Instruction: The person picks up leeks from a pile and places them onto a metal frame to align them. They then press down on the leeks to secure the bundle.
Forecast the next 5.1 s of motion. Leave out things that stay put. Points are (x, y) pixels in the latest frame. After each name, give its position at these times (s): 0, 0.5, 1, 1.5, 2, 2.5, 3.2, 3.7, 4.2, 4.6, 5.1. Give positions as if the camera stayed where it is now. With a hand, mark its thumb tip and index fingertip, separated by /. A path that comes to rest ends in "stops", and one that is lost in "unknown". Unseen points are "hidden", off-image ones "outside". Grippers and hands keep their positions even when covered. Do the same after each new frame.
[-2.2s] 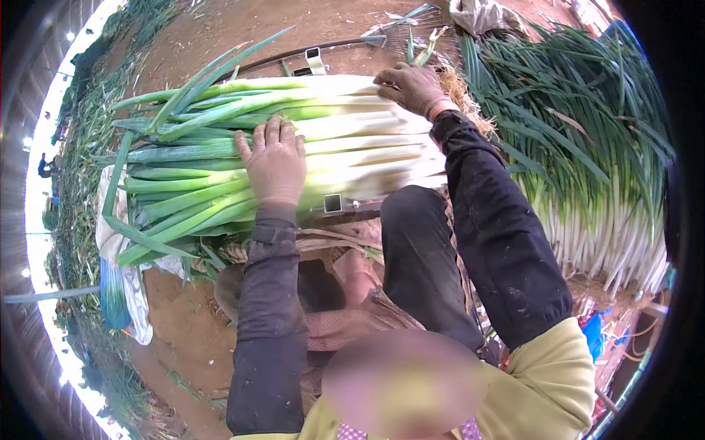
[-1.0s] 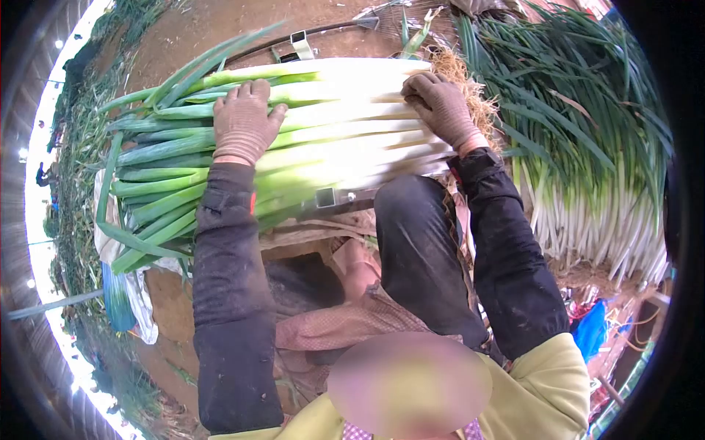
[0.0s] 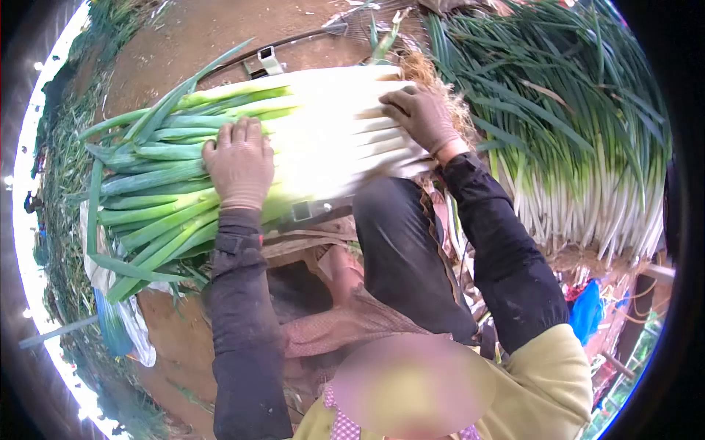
left hand: (263, 135)/(253, 116) (232, 114)/(217, 112) (145, 137)/(127, 130) (279, 131)/(257, 116) (259, 119)/(248, 103) (262, 131)/(251, 113) (270, 135)/(261, 116) (257, 118)/(238, 111) (132, 159)/(117, 153) (265, 131)/(250, 107) (263, 133)/(247, 110)
right hand: (385, 104)/(387, 98) (355, 110)/(358, 100) (356, 105)/(359, 97) (358, 111)/(361, 103) (365, 99)/(368, 92) (339, 111)/(342, 103) (354, 93)/(356, 88) (355, 106)/(350, 99) (362, 101)/(354, 97) (352, 105)/(344, 101) (494, 185)/(498, 183)

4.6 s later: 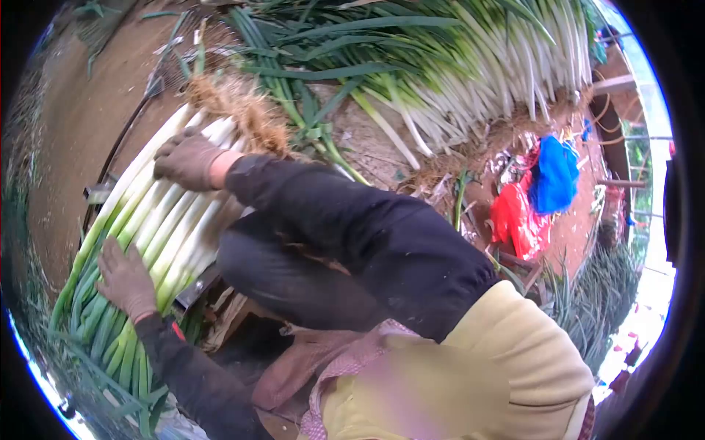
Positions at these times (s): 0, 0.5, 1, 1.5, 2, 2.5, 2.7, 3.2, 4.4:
single leek with white stalk and green leaves: (367, 107) (363, 100) (344, 111) (326, 122) (302, 84) (18, 215) (40, 230) (104, 233) (101, 239)
left hand: (129, 250)/(109, 239) (129, 253)/(109, 244) (128, 253)/(108, 244) (128, 252)/(109, 244) (132, 249)/(114, 242) (131, 251)/(113, 244) (131, 251)/(114, 245) (129, 250)/(114, 242) (119, 237)/(111, 233)
right hand: (167, 178)/(160, 178) (370, 125)/(375, 118) (369, 158)/(376, 149) (368, 192)/(358, 190) (384, 115)/(339, 131) outside/(135, 359) (112, 240)/(79, 207) (150, 165)/(142, 156) (149, 167)/(150, 154)

